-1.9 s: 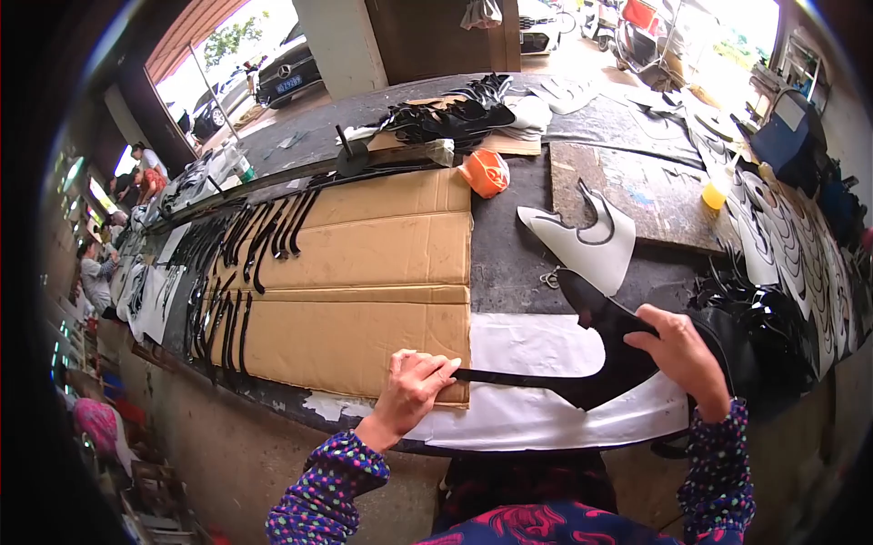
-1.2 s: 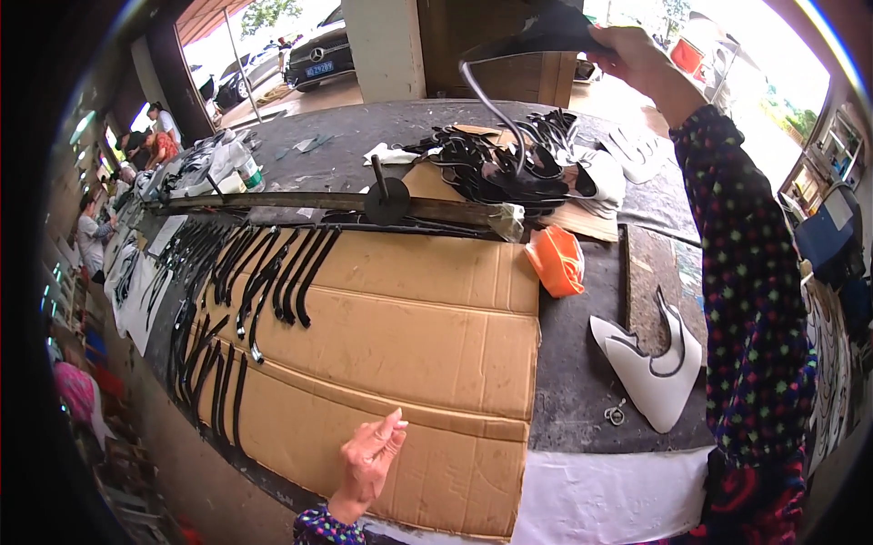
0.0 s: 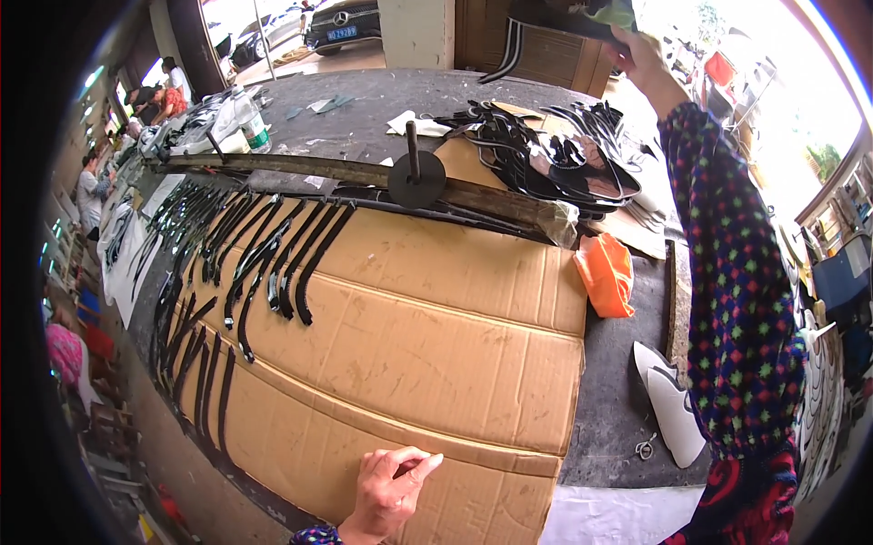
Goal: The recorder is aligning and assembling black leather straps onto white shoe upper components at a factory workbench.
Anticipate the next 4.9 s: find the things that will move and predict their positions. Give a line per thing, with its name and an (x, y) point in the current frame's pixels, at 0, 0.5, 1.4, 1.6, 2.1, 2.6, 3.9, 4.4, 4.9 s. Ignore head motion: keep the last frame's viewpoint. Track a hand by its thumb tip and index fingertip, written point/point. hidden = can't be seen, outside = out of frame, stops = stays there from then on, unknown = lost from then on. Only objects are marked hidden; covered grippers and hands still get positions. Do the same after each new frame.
black shoe upper with attached strap: (562, 15) (591, 163) hidden hidden hidden hidden hidden hidden hidden
black pointed shoe upper: hidden hidden (707, 362) (762, 399) (665, 537) (678, 536) (675, 531) stops
curved black leather strap: (224, 401) (224, 401) (234, 378) (211, 382) outside (538, 544) outside stops
left hand: (420, 475)/(440, 459) (424, 469)/(440, 455) (242, 368)/(237, 361) (219, 378)/(221, 370) (521, 539)/(549, 528) outside/(574, 543) outside stops
right hand: (606, 23)/(608, 25) (639, 175)/(655, 179) (714, 376)/(713, 365) (787, 408)/(790, 392) (704, 509)/(716, 496) outside/(627, 539) outside stops

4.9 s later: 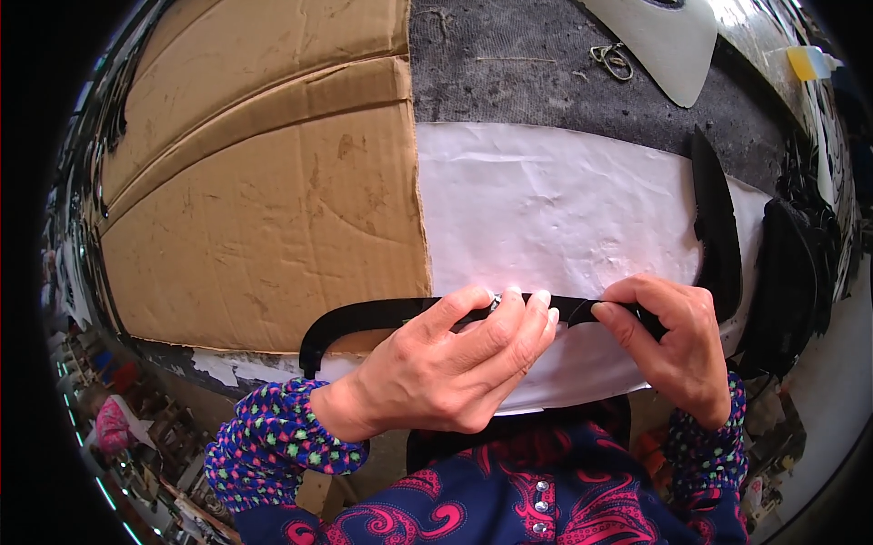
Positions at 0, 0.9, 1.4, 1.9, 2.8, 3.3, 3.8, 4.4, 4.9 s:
left hand: (510, 338)/(543, 318) (519, 342)/(563, 330) (520, 340)/(558, 320) (520, 338)/(557, 321) (517, 340)/(560, 320) (521, 337)/(565, 325) (510, 333)/(553, 316) stops

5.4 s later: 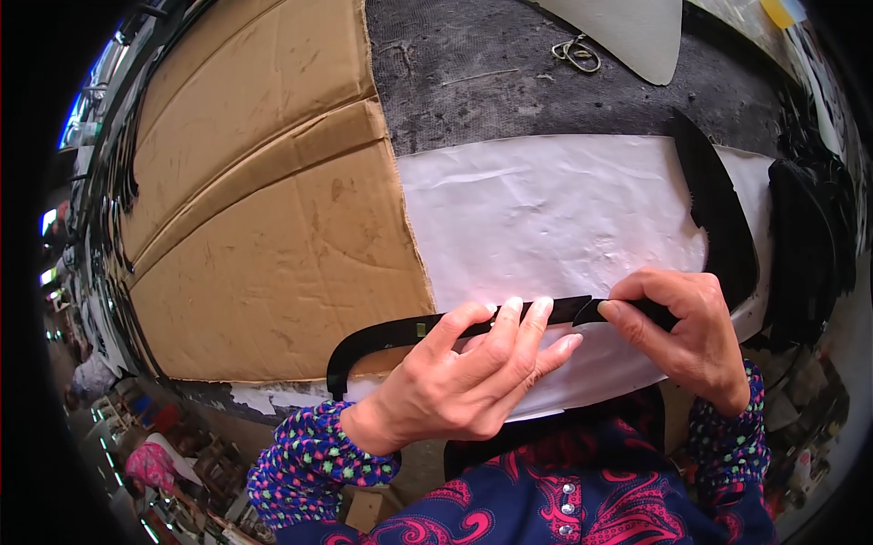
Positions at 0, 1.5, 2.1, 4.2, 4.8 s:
black pointed shoe upper: (728, 244) (729, 244) (730, 242) (662, 273) (703, 266)
curved black leather strap: (428, 326) hidden (428, 325) (446, 279) (473, 257)
right hand: (608, 312)/(618, 303) (606, 305)/(614, 300) (609, 302)/(616, 298) (615, 186)/(630, 134) (629, 338)/(640, 301)

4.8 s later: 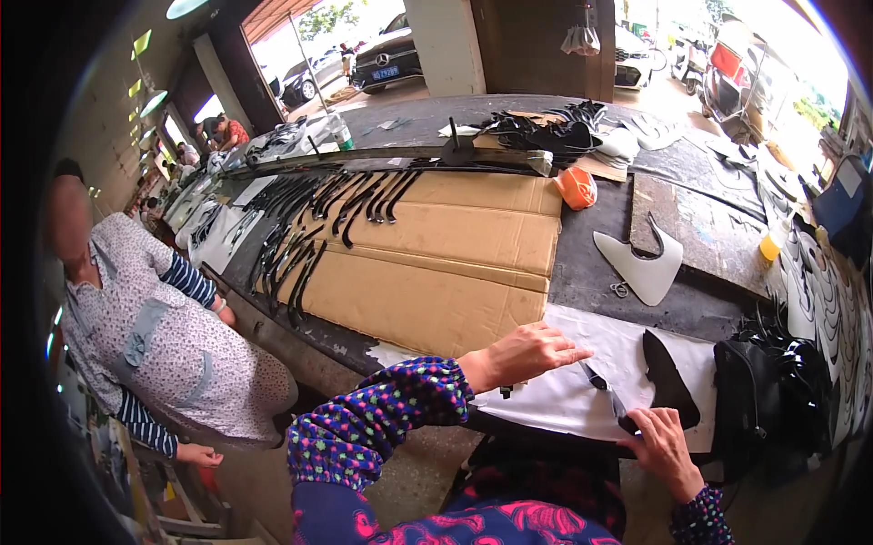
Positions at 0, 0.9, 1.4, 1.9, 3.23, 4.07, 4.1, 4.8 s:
black pointed shoe upper: (671, 392) (617, 84) (569, 139) (555, 140) hidden hidden hidden hidden
curved black leather strap: (562, 354) (565, 61) hidden hidden hidden hidden hidden hidden
white shoe upper with black trim: (648, 274) (648, 274) (648, 274) (648, 274) (648, 274) (650, 268) (651, 267) (622, 357)
left hand: (558, 357)/(594, 347) (491, 308)/(504, 287) (486, 320)/(507, 289) (491, 316)/(509, 289) (554, 328)/(567, 317) (493, 342)/(505, 325) (491, 341)/(504, 323) (475, 285)/(478, 261)
right hand: (622, 445)/(633, 412) (606, 48)/(593, 35) (566, 137)/(575, 132) (560, 148)/(565, 140) (690, 309)/(692, 295) (648, 285)/(648, 249) (648, 285)/(649, 248) (613, 368)/(618, 343)

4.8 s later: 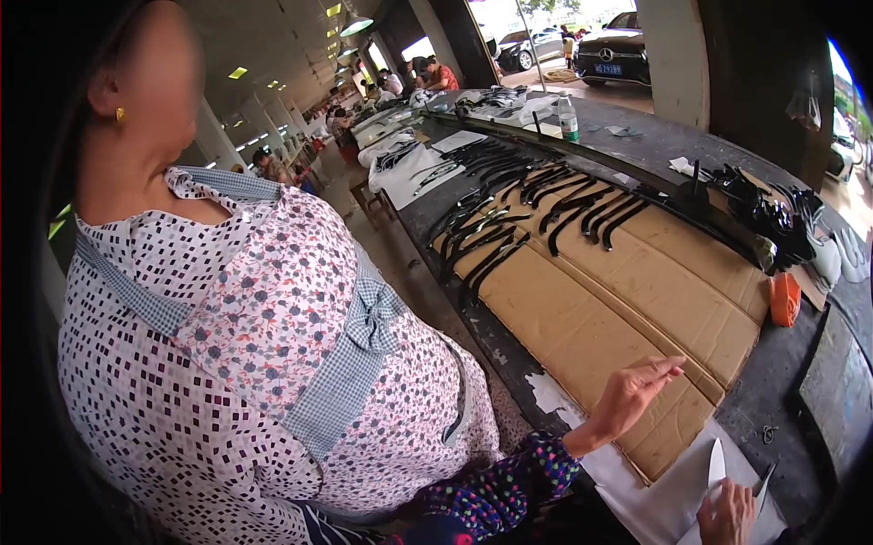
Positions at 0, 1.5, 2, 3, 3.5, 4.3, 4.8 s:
white shoe upper with black trim: (723, 501) (694, 509) stops
left hand: (662, 376)/(677, 354) (677, 249)/(647, 209) (502, 141)/(463, 132) (572, 220)/(554, 191) (681, 380)/(691, 323) (619, 330)/(628, 305) (574, 399)/(587, 391)
right hand: (710, 503)/(728, 482) (661, 510)/(685, 485) (651, 519)/(675, 494) (662, 515)/(684, 489) (684, 525)/(705, 506) unknown

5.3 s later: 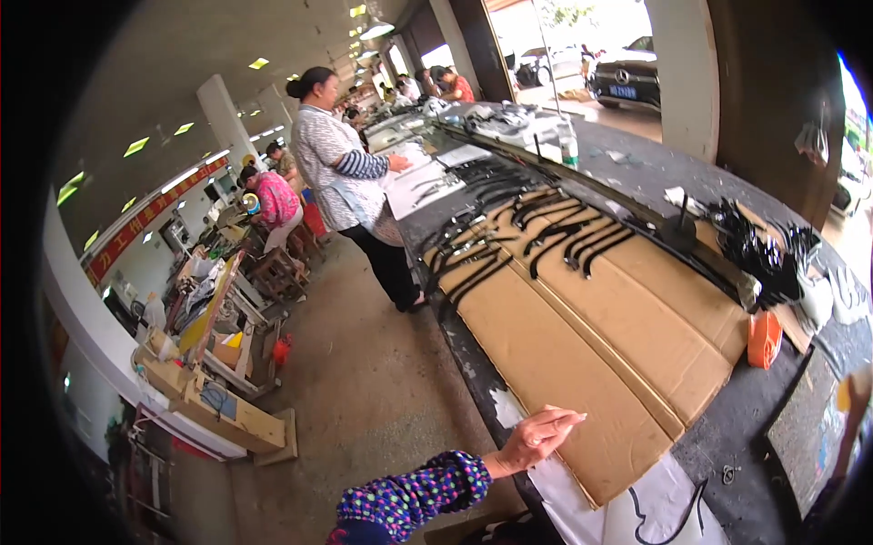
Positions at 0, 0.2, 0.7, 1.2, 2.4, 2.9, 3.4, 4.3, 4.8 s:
white shoe upper with black trim: (641, 533) (641, 533) (641, 533) (641, 533) (641, 533) (641, 533) (641, 533) outside outside
squeeze bottle of yellow glue: (848, 391) (680, 354) (417, 272) (404, 206) (418, 214) stops
left hand: (571, 427)/(588, 413) (592, 402)/(583, 343) (442, 284)/(425, 268) (428, 216)/(408, 216) (464, 213)/(466, 213) (465, 197)/(471, 192) (630, 504)/(655, 492) outside/(635, 540) (675, 431)/(686, 413)
right hand: (840, 365)/(853, 355) (660, 375)/(690, 311) (510, 363)/(518, 328) (513, 384)/(516, 350) (511, 378)/(513, 346) (517, 331)/(520, 317) outside outside outside/(726, 544)

